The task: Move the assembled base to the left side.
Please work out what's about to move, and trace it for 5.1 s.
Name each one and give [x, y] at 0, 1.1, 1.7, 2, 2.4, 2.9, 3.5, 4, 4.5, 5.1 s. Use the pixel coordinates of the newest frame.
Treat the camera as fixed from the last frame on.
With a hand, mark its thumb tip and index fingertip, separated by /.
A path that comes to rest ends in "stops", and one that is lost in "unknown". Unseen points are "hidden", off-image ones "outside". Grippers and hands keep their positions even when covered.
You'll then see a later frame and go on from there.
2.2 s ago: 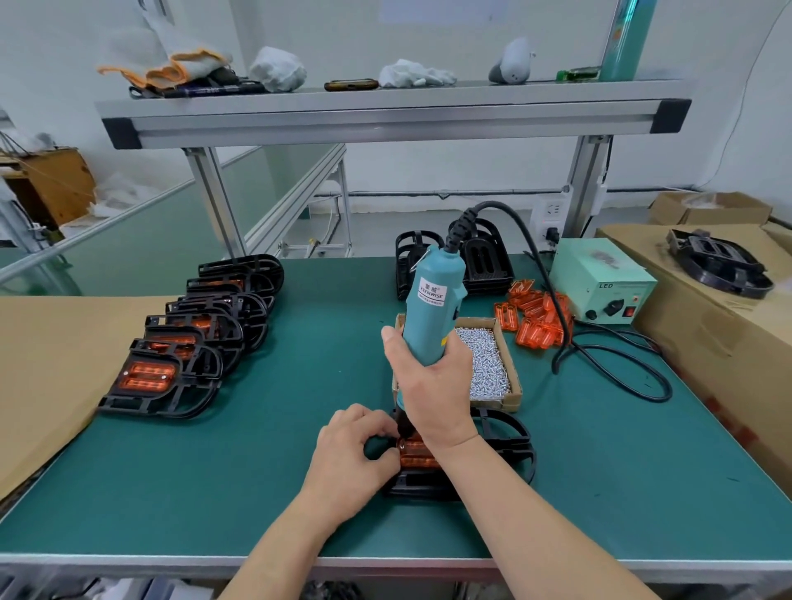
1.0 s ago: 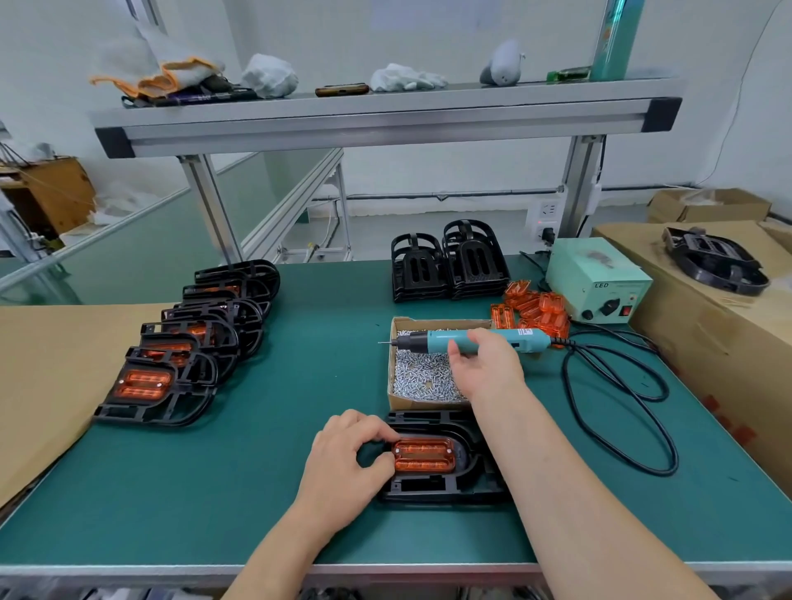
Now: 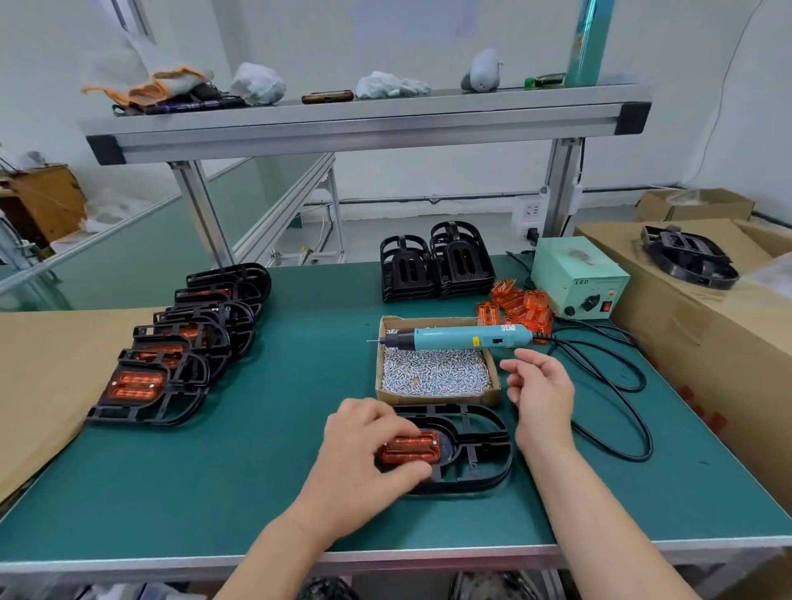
black pedal base with orange reflector: [439, 448] [294, 372] [147, 397] [149, 394] [142, 406] [129, 391] [123, 415] [121, 422] [146, 395] [138, 405]
left hand: [429, 465]/[424, 436] [283, 432]/[282, 403] [125, 458]/[136, 423] [116, 450]/[130, 414] [156, 444]/[138, 411] [188, 411]/[149, 392] [195, 407]/[133, 395] [205, 414]/[123, 407] [222, 384]/[144, 382] [209, 380]/[135, 386]
right hand: [520, 370]/[518, 354] [382, 394]/[366, 388] [329, 420]/[323, 417] [329, 419]/[322, 415] [332, 418]/[323, 418] stops

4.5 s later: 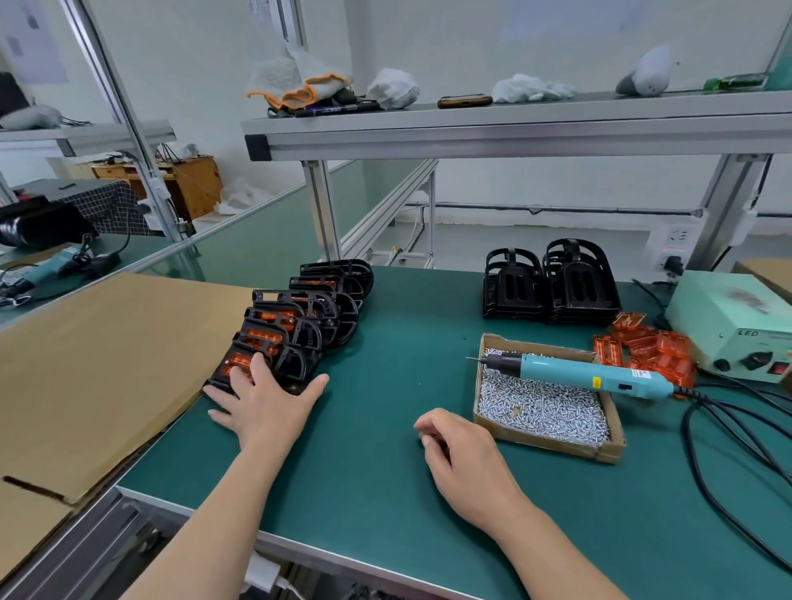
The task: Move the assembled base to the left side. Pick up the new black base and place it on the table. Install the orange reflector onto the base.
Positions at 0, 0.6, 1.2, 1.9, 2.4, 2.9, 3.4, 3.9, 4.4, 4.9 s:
black pedal base with orange reflector: [260, 371] [254, 379] [247, 386] stops
black pedal base: [580, 275] [580, 275] [580, 275] [578, 270] [569, 265] [532, 294] [500, 358] [547, 491] stops
left hand: [322, 374]/[259, 359] [313, 368]/[252, 361] [434, 396]/[411, 366] [437, 397]/[415, 378] [434, 397]/[412, 378] [437, 386]/[414, 362] [510, 408]/[484, 351] [508, 554]/[536, 422] [528, 548]/[521, 437] [518, 516]/[499, 414]
right hand: [427, 431]/[417, 429] [429, 432]/[417, 427] [450, 414]/[435, 407] [565, 320]/[566, 289] [562, 293]/[551, 277] [522, 352]/[518, 320] [481, 442]/[487, 413] [650, 426]/[644, 414] [671, 367]/[659, 349] [619, 343]/[625, 355]

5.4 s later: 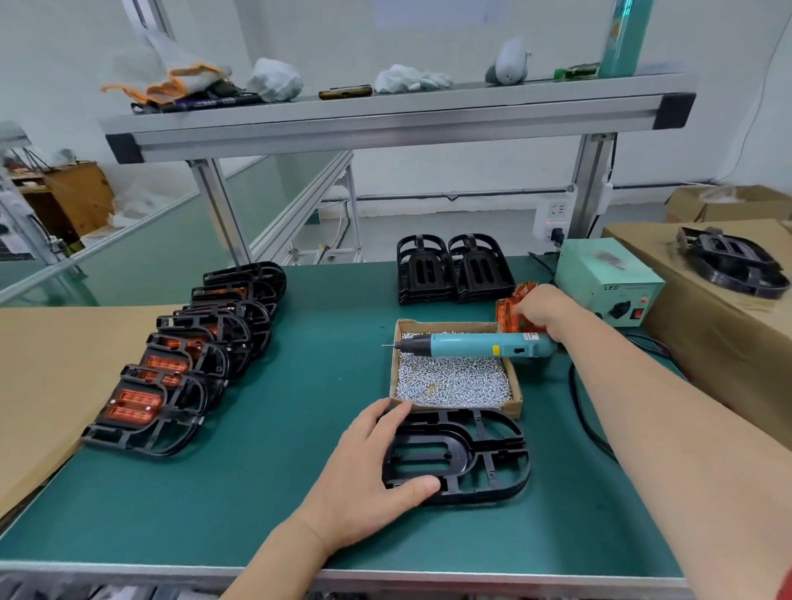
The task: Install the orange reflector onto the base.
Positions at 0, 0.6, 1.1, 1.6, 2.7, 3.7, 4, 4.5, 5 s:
orange reflector: [525, 297] [483, 304] [426, 402] [420, 419] [427, 422] [438, 415] [439, 426] [430, 426] [420, 448]
left hand: [434, 480]/[409, 396] [419, 450]/[401, 391] [432, 448]/[402, 353] [436, 460]/[404, 365] [443, 464]/[413, 367] [432, 438]/[426, 394] [429, 443]/[432, 395] [412, 447]/[413, 385] [379, 435]/[393, 427]
right hand: [519, 309]/[518, 308] [503, 303]/[482, 302] [454, 392]/[431, 394] [448, 407]/[425, 404] [457, 419]/[441, 415] [452, 429]/[448, 380] [454, 449]/[449, 399] [446, 445]/[444, 403] [431, 461]/[427, 426]

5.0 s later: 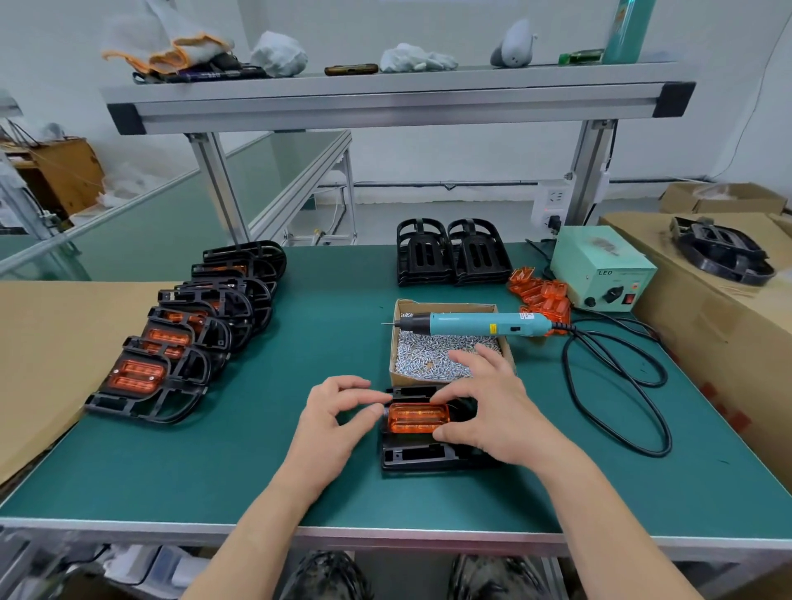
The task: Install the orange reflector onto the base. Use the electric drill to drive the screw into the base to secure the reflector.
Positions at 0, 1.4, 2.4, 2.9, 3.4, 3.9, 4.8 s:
teal electric screwdriver: [475, 324] [493, 297] [525, 306] [517, 316] [514, 319] [512, 324] [507, 327]
small silver screw: hidden hidden [429, 362] [418, 384] [416, 393] [416, 402] [411, 399]
left hand: [379, 406]/[393, 398] [416, 349]/[420, 351] [419, 370]/[423, 361] [416, 397]/[418, 383] [410, 404]/[416, 393] [407, 407]/[417, 399] [398, 405]/[415, 400]
right hand: [429, 431]/[425, 399] [493, 276]/[481, 290] [509, 275]/[515, 283] [496, 279]/[502, 290] [492, 282]/[496, 293] [489, 289]/[493, 299] [489, 292]/[495, 303]

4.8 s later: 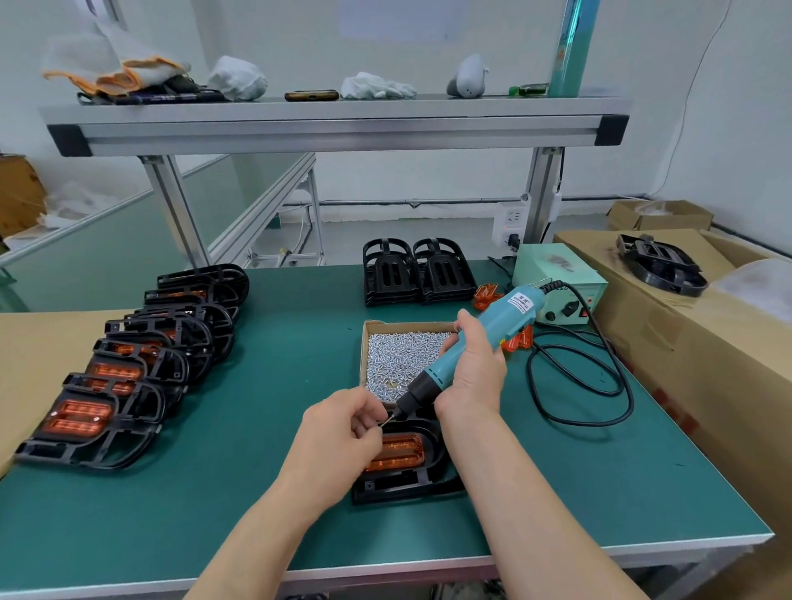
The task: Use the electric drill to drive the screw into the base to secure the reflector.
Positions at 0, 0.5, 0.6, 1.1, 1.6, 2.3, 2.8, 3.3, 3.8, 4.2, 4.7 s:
teal electric screwdriver: [474, 346] [474, 343] [474, 343] [482, 347] [490, 345] [497, 327] [484, 324] [459, 321] [446, 320] [514, 320] [512, 333]
small silver screw: [382, 424] [382, 417] [381, 416] [378, 423] [394, 422] [421, 443] [420, 444] hidden hidden hidden hidden
left hand: [369, 431]/[386, 425] [369, 427]/[389, 415] [367, 427]/[388, 410] [375, 432]/[382, 381] [391, 431]/[389, 437] [409, 449]/[416, 457] [407, 449]/[410, 461] [406, 449]/[410, 461] [408, 445]/[410, 461] [406, 399]/[411, 397] [391, 373]/[398, 381]
right hand: [455, 312]/[462, 322] [456, 311]/[460, 322] [458, 311]/[460, 321] [463, 316]/[464, 326] [467, 313]/[472, 321] [462, 308]/[476, 324] [445, 307]/[456, 318] [420, 316]/[433, 331] [407, 323]/[422, 341] [480, 294]/[493, 307] [491, 303]/[491, 316]

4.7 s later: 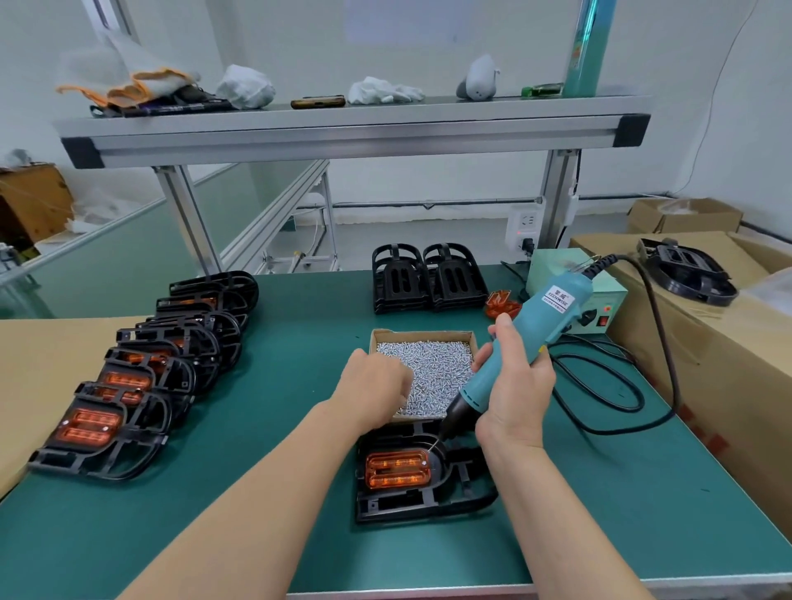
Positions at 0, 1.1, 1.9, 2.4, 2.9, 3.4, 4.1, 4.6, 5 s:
teal electric screwdriver: [522, 348] [525, 346] [520, 350] [507, 366] [499, 358] [488, 369] [489, 348] [430, 338] [418, 339]
small silver screw: hidden [394, 430] [392, 437] [390, 441] [383, 426] [386, 436] [379, 450] hidden hidden
left hand: [398, 384]/[404, 394] [392, 444]/[386, 432] [394, 446]/[385, 437] [377, 450]/[386, 452] [387, 438]/[377, 429] [373, 446]/[384, 415] [409, 504]/[363, 392] [400, 518]/[369, 421] [399, 517]/[369, 421]
right hand: [500, 315]/[501, 329] [505, 301]/[510, 314] [496, 307]/[502, 322] [485, 327]/[489, 340] [481, 319]/[483, 333] [467, 333]/[470, 343] [464, 318]/[474, 334] [389, 325]/[397, 337] [378, 330]/[389, 348]

